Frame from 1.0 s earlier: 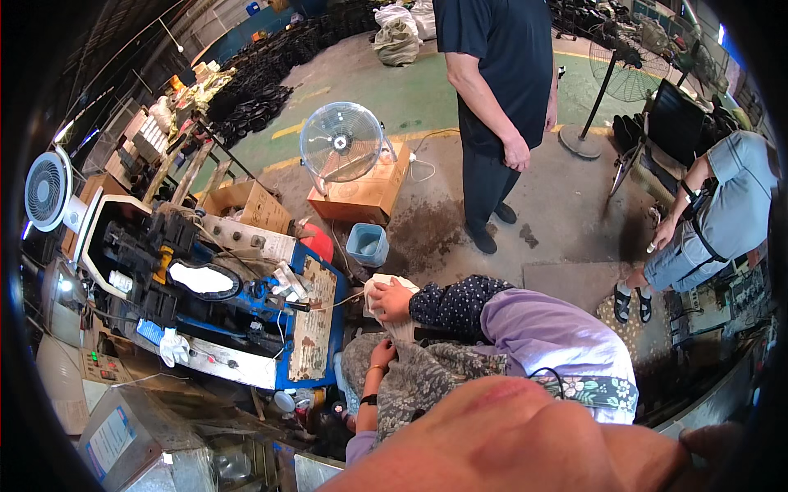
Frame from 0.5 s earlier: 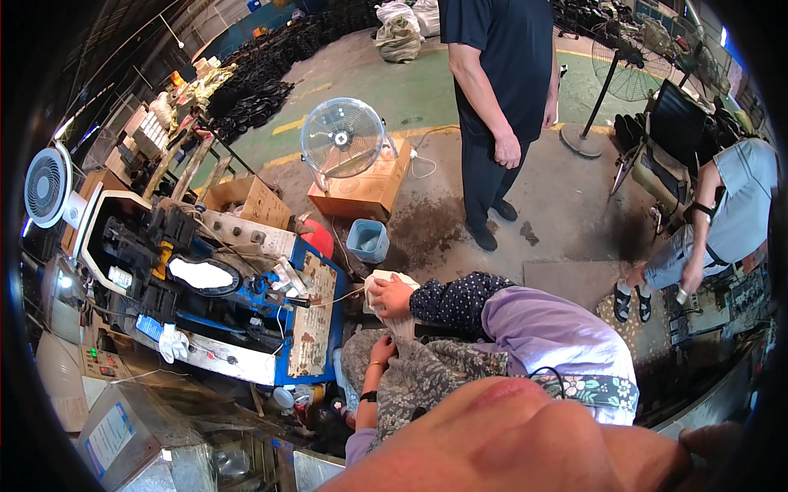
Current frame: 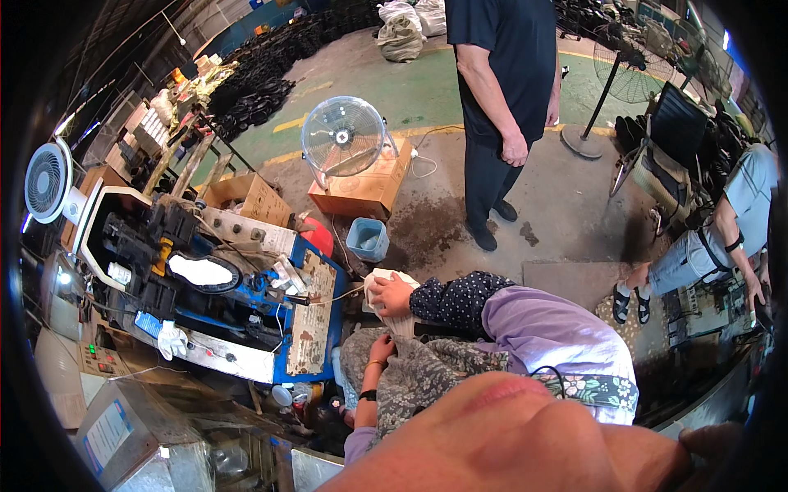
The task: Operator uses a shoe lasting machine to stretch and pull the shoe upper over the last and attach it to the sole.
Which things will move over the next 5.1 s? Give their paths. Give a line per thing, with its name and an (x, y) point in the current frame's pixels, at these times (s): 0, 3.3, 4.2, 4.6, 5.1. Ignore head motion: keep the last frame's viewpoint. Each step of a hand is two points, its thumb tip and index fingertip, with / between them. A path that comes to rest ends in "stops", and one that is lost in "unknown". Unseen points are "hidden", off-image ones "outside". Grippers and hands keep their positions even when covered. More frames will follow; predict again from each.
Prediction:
black lasted shoe with white insole: (203, 272) (203, 272) (190, 265) (220, 366) (408, 444)
left hand: (393, 340)/(390, 336) (388, 358)/(386, 351) (385, 393)/(382, 390) (310, 429)/(297, 414) (410, 462)/(381, 460)
right hand: (383, 314)/(377, 304) (387, 355)/(383, 346) (215, 284)/(191, 264) (279, 374)/(232, 344) (378, 415)/(374, 422)

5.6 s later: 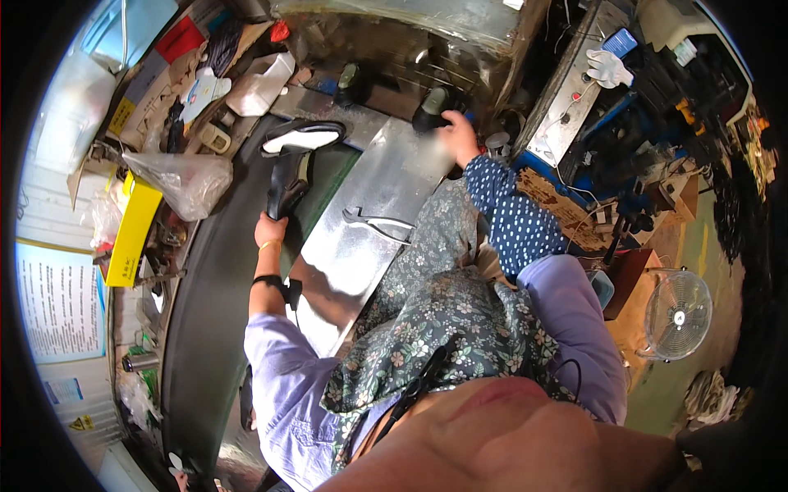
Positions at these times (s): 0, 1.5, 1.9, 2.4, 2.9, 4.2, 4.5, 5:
black lasted shoe with white insole: (432, 111) hidden hidden hidden hidden (441, 88) stops
black lasted shoe with white insole: (287, 184) (488, 276) (466, 264) (464, 261) (439, 244) (698, 152) (682, 152) (685, 149)
left hand: (288, 216)/(266, 214) (487, 244)/(484, 205) (465, 225)/(459, 209) (470, 220)/(455, 198) (443, 201)/(425, 201) (458, 276)/(466, 261) (462, 278)/(471, 265) (440, 254)/(445, 238)
right hand: (432, 128)/(438, 113) (499, 242)/(502, 220) (499, 236)/(479, 240) (470, 253)/(479, 231) (449, 235)/(466, 221) (681, 163)/(698, 148) (660, 161)/(678, 148) (665, 157)/(683, 145)

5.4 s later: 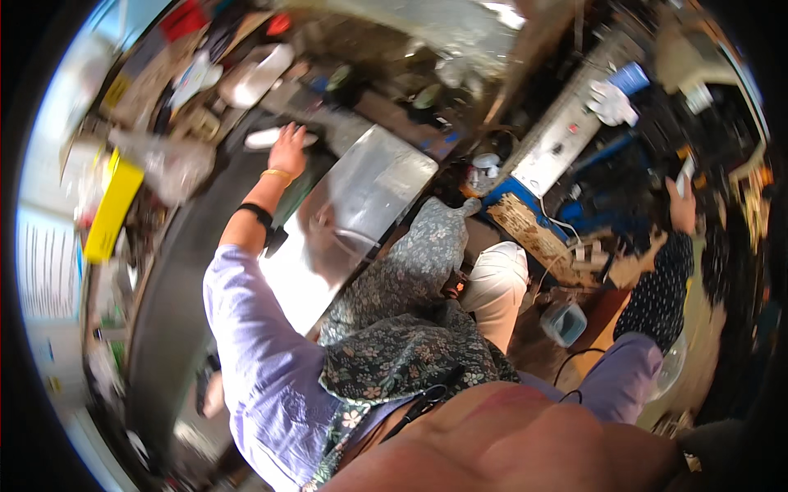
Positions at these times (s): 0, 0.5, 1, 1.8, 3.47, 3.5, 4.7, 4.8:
black lasted shoe with white insole: (683, 176) (647, 182) stops
black lasted shoe with white insole: (278, 138) (309, 141) (357, 149) (520, 359) (485, 295) stops
left hand: (300, 158)/(304, 129) (315, 137)/(312, 129) (375, 163)/(379, 139) (481, 351)/(518, 311) (515, 260)/(516, 265) stops
right hand: (669, 179)/(686, 175) (516, 317)/(522, 310) (513, 329)/(518, 318) (569, 356)/(574, 344) (496, 323)/(498, 320) stops

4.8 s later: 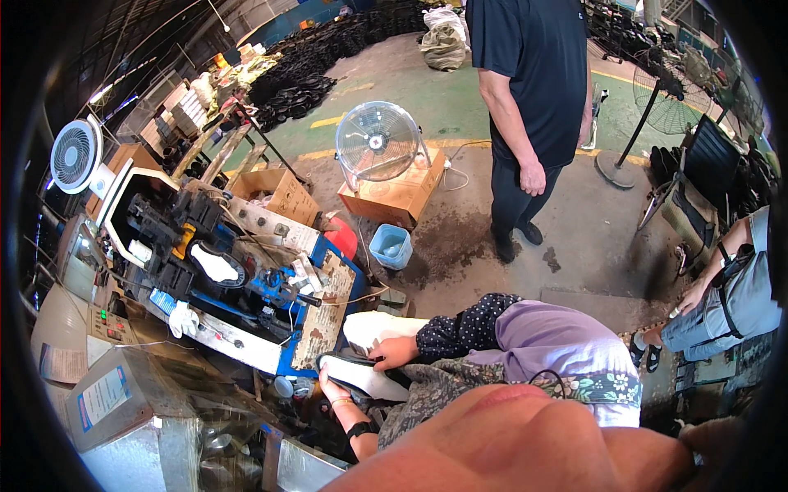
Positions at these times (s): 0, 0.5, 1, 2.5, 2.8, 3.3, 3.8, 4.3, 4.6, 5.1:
black lasted shoe with white insole: (363, 379) (364, 378) (364, 378) (362, 377) (362, 377) (360, 378) (360, 378) (353, 399) (346, 448) (367, 441)
left hand: (323, 365)/(330, 357) (324, 365)/(330, 357) (323, 365)/(330, 357) (323, 364)/(328, 358) (322, 364)/(327, 357) (321, 364)/(328, 357) (321, 364)/(326, 358) (316, 401)/(301, 393) (307, 463)/(295, 462) (321, 456)/(314, 460)

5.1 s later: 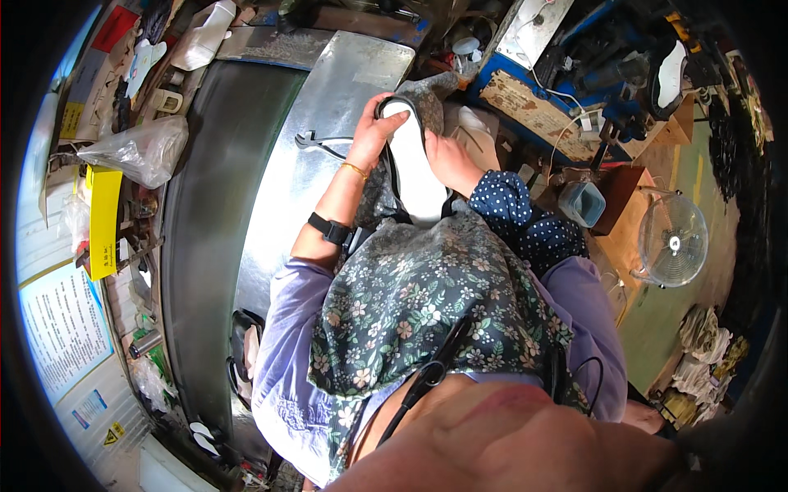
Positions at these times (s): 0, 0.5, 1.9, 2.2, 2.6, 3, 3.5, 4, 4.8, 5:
black lasted shoe with white insole: (669, 76) (669, 76) (681, 67) (675, 67) (421, 100) (409, 199) (351, 25) outside stops
black lasted shoe with white insole: (414, 162) (414, 159) (313, 153) (313, 142) (309, 137) (309, 137) (315, 142) (465, 58) (690, 70) (676, 45)
left hand: (406, 113)/(394, 95) (411, 110)/(402, 93) (342, 213)/(309, 176) (357, 183)/(352, 168) (385, 89)/(419, 80) (363, 171)/(341, 139) (335, 142)/(287, 139) (402, 162)/(387, 104) (418, 185)/(422, 165) (400, 180)/(405, 163)
right hand: (419, 139)/(424, 150) (437, 167)/(441, 155) (632, 55)/(646, 48) (650, 76)/(674, 65) (469, 174)/(513, 91) (452, 175)/(428, 165) (351, 40)/(358, 22) (490, 99)/(490, 47) (655, 89)/(673, 66) (644, 64)/(665, 48)

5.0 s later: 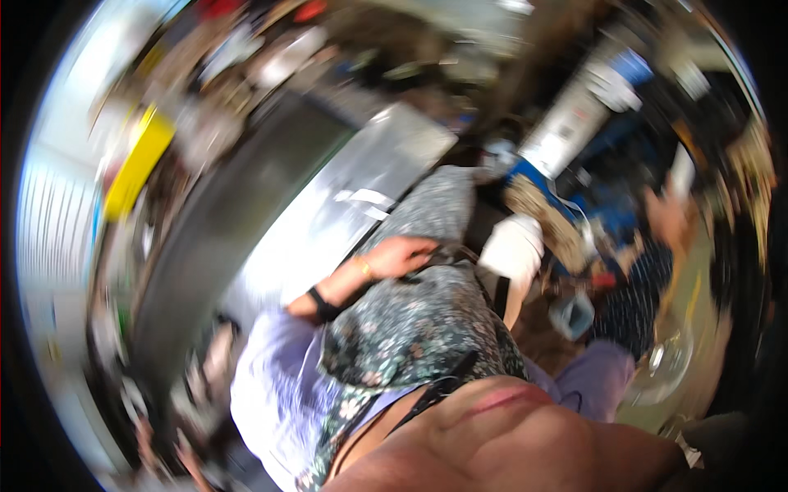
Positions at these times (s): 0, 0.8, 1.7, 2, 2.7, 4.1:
black lasted shoe with white insole: (218, 352) (217, 339) (488, 218) (474, 248) (434, 248) (418, 223)
left hand: (426, 261)/(434, 247) (218, 344)/(201, 335) (430, 193)/(435, 175) (452, 193)/(459, 180) (430, 208)/(427, 193) (403, 204)/(401, 201)
right hand: (650, 189)/(671, 173) (655, 158)/(663, 149) (474, 189)/(490, 163) (470, 214)/(477, 199) (449, 219)/(435, 237) (428, 222)/(441, 203)

